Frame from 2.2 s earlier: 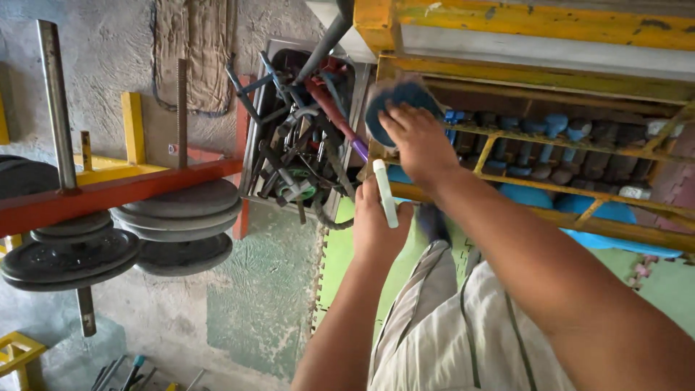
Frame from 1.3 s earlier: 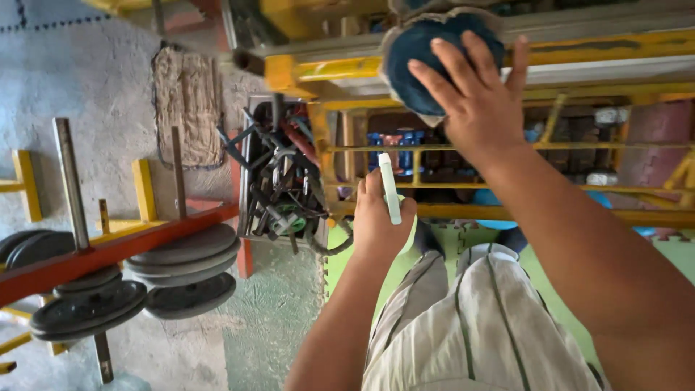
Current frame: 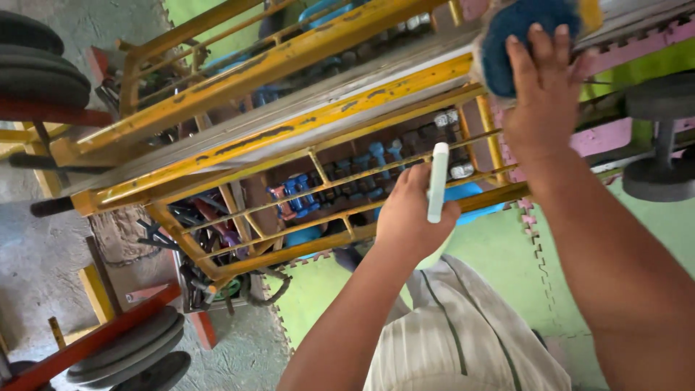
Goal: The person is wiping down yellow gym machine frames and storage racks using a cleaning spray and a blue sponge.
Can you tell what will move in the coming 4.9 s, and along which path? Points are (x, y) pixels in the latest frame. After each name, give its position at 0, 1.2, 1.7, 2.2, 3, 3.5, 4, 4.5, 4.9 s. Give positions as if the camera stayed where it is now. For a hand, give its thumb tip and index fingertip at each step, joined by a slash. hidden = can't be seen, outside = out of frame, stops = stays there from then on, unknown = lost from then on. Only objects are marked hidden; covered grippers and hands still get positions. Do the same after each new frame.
round blue sponge pad: (529, 43) (379, 101) (253, 146) (167, 180) (123, 189) (172, 201) (211, 260) (266, 261) (336, 240)
pale green spray bottle: (435, 201) (343, 231) (251, 263) (200, 280) (175, 291) (178, 300) (190, 319) (239, 303) (291, 290)
left hand: (450, 205)/(432, 170) (353, 230)/(332, 202) (258, 256)/(237, 238) (204, 274)/(185, 257) (178, 285)/(157, 272) (186, 294)/(166, 284) (200, 314)/(182, 306) (246, 308)/(232, 291) (298, 297)/(284, 275)
right hand: (519, 87)/(511, 55) (369, 136)/(358, 95) (256, 174)/(232, 147) (174, 201)/(143, 185) (137, 216)/(114, 208) (182, 228)/(158, 215) (224, 285)/(205, 278) (283, 277)/(258, 270) (359, 256)/(330, 247)

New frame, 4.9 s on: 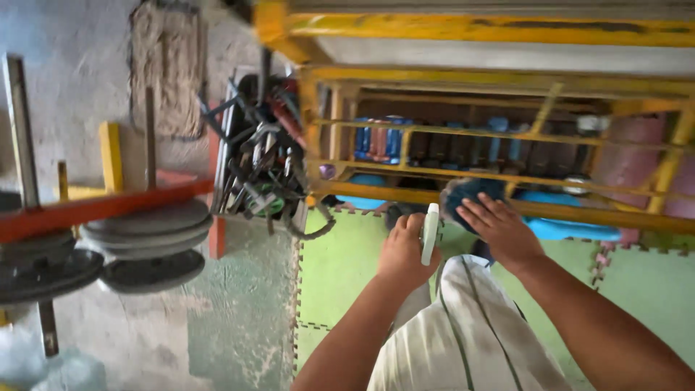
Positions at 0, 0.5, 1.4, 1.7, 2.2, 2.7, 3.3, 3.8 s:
round blue sponge pad: (471, 203) (527, 214) outside (679, 201) (674, 202) (683, 196) (531, 183) (535, 180)
pale green spray bottle: (429, 237) (512, 257) (617, 278) (629, 279) (618, 280) (573, 266) (445, 227) (396, 204)
left hand: (436, 249)/(424, 217) (518, 271)/(510, 234) (625, 292)/(616, 251) (638, 296)/(630, 254) (626, 296)/(617, 253) (583, 280)/(577, 240) (457, 231)/(450, 195) (409, 202)/(399, 170)
right hand: (492, 230)/(461, 207) (543, 248)/(512, 225) outside (662, 225)/(666, 191) (641, 219)/(662, 191) (670, 232)/(687, 192) (504, 209)/(511, 175) (546, 207)/(550, 183)

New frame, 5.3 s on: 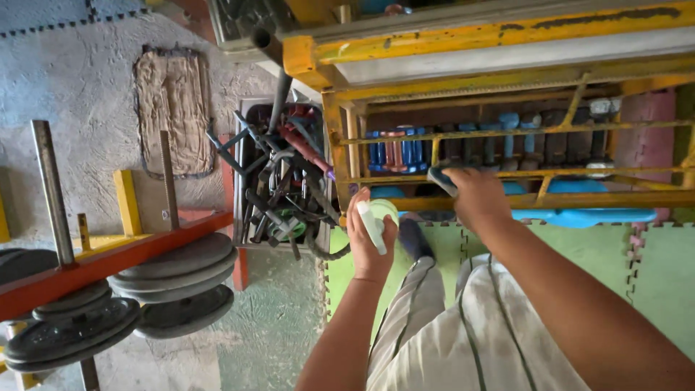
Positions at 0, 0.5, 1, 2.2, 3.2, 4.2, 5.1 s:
round blue sponge pad: (447, 180) (354, 180) (405, 185) (425, 174) (376, 144) (465, 140) (622, 128)
pale green spray bottle: (377, 224) (374, 235) (377, 227) (378, 229) (377, 231) (378, 229) (436, 218)
left hand: (388, 217)/(366, 192) (389, 224)/(369, 199) (391, 221)/(369, 197) (391, 220)/(369, 197) (390, 225)/(369, 201) (392, 224)/(370, 201) (448, 213)/(427, 183)
right hand: (464, 190)/(446, 169) (367, 195)/(347, 177) (418, 205)/(397, 192) (450, 198)/(426, 176) (389, 164)/(366, 138) (499, 152)/(467, 127) (632, 162)/(622, 126)

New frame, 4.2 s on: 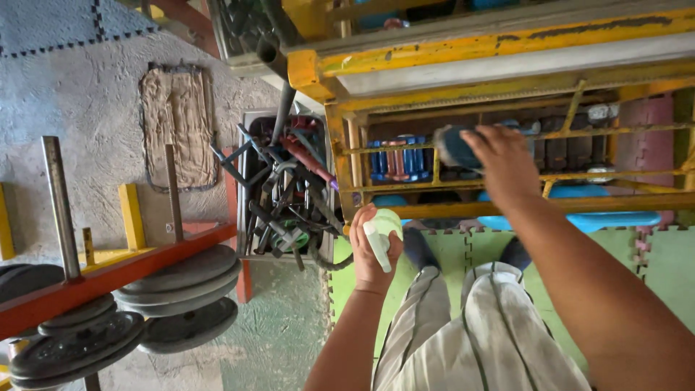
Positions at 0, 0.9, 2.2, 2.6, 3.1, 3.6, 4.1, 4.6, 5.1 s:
round blue sponge pad: (465, 148) (620, 133) (667, 129) outside outside outside outside outside outside
pale green spray bottle: (381, 238) (439, 225) (682, 201) outside outside outside outside outside outside
left hand: (395, 232)/(373, 210) (451, 220)/(429, 191) (694, 198)/outside outside outside outside outside outside outside
right hand: (499, 159)/(467, 135) (631, 166)/(619, 131) (681, 164)/(661, 127) outside outside outside outside outside outside

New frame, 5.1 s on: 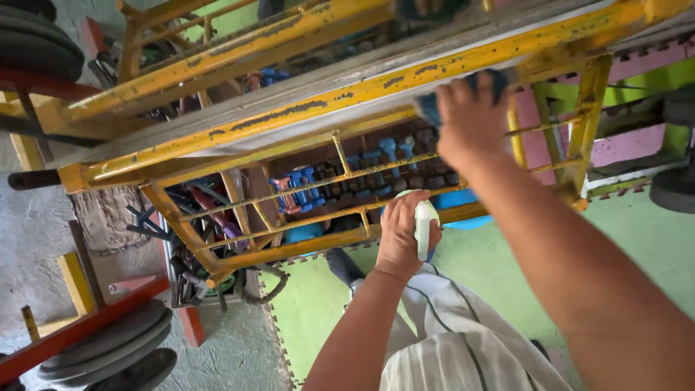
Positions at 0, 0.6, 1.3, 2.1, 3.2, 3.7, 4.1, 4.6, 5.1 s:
round blue sponge pad: (462, 98) (434, 125) (556, 74) (439, 104) (368, 125) (311, 139) (254, 157) (158, 207) (240, 183)
pale green spray bottle: (421, 223) (421, 223) (420, 224) (316, 240) (310, 253) (220, 264) (188, 281) (171, 297) (169, 301)
left hand: (432, 225)/(426, 194) (432, 223)/(424, 193) (432, 225)/(425, 195) (328, 233)/(305, 214) (320, 246)/(301, 223) (231, 256)/(203, 237) (198, 275)/(172, 254) (181, 291)/(156, 271) (181, 295)/(155, 272)
right hand: (450, 130)/(443, 87) (444, 144)/(420, 119) (566, 124)/(563, 80) (432, 128)/(430, 94) (376, 140)/(361, 111) (306, 163)/(298, 128) (256, 180)/(239, 149) (171, 227)/(140, 216) (257, 194)/(225, 178)

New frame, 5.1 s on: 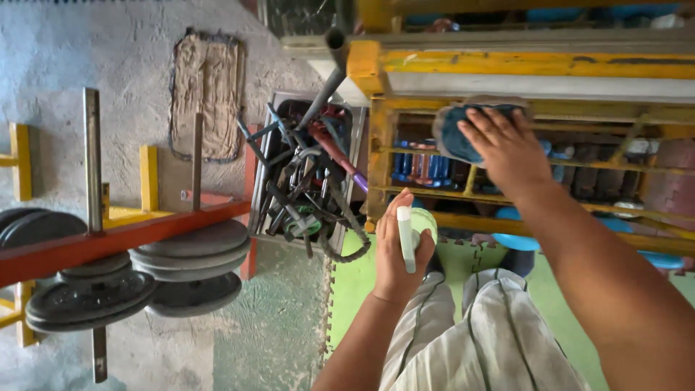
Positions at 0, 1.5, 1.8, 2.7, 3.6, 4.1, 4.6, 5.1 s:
round blue sponge pad: (476, 131) outside outside outside outside outside outside outside
pale green spray bottle: (413, 234) outside outside outside outside outside outside outside
left hand: (426, 232)/(409, 196) outside/(673, 390) outside outside outside outside outside outside
right hand: (488, 150)/(462, 120) outside outside outside outside outside outside outside

